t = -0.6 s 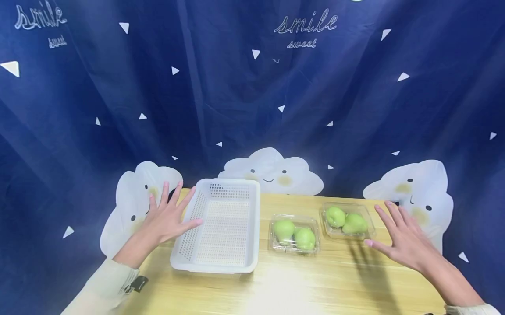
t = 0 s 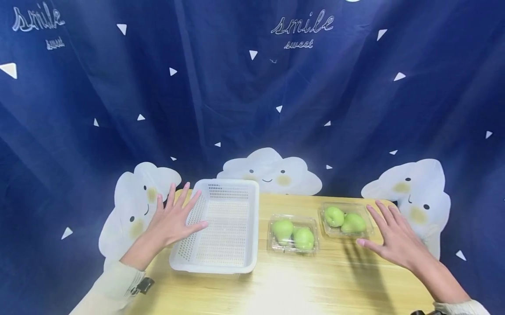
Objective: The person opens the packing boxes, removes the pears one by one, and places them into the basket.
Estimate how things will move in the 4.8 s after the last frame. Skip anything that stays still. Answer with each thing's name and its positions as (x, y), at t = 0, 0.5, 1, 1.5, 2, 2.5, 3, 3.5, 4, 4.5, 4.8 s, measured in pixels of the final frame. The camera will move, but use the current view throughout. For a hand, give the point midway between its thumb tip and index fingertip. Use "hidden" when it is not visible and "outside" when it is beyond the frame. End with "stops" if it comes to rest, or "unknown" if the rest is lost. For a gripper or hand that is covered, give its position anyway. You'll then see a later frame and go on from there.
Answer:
left hand: (201, 207) (209, 210) (219, 215) (228, 217) (237, 220) (248, 224) (257, 224) (264, 224) (268, 223) (267, 227) (267, 229)
right hand: (364, 225) (357, 224) (350, 226) (344, 227) (336, 232) (331, 236) (326, 246) (317, 250) (305, 254) (295, 255) (289, 255)

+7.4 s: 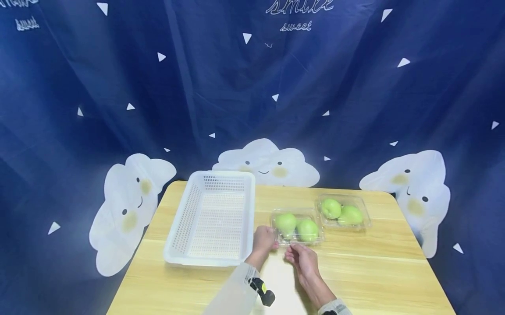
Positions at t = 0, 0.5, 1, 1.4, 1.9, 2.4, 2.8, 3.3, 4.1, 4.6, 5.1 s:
right hand: (288, 247) (289, 249) (293, 252) (297, 253) (296, 253) (295, 253) (298, 250) (302, 247) (301, 244) stops

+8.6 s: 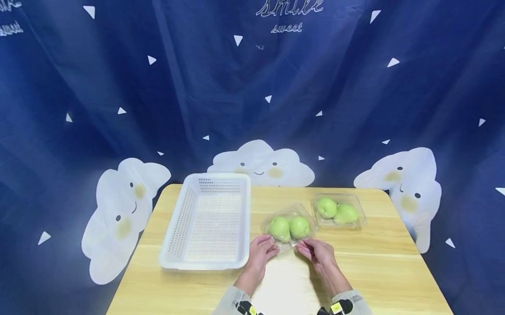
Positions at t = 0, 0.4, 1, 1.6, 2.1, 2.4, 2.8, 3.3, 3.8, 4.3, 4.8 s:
right hand: (303, 241) (299, 241) (294, 243) (300, 242) (299, 244) (295, 246) (290, 249) (285, 252) (284, 252) (299, 246) (302, 242)

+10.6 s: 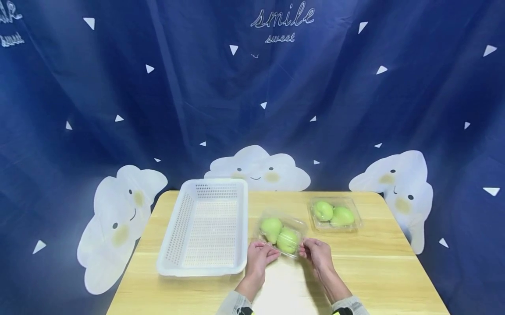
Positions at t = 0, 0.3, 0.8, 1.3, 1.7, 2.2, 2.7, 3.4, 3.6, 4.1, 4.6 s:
left hand: (267, 245) (271, 248) (271, 252) (272, 255) stops
right hand: (302, 242) (307, 237) (306, 226) (305, 214) (304, 211) (301, 211) (301, 213) (299, 220) (299, 220) (300, 221) (302, 227)

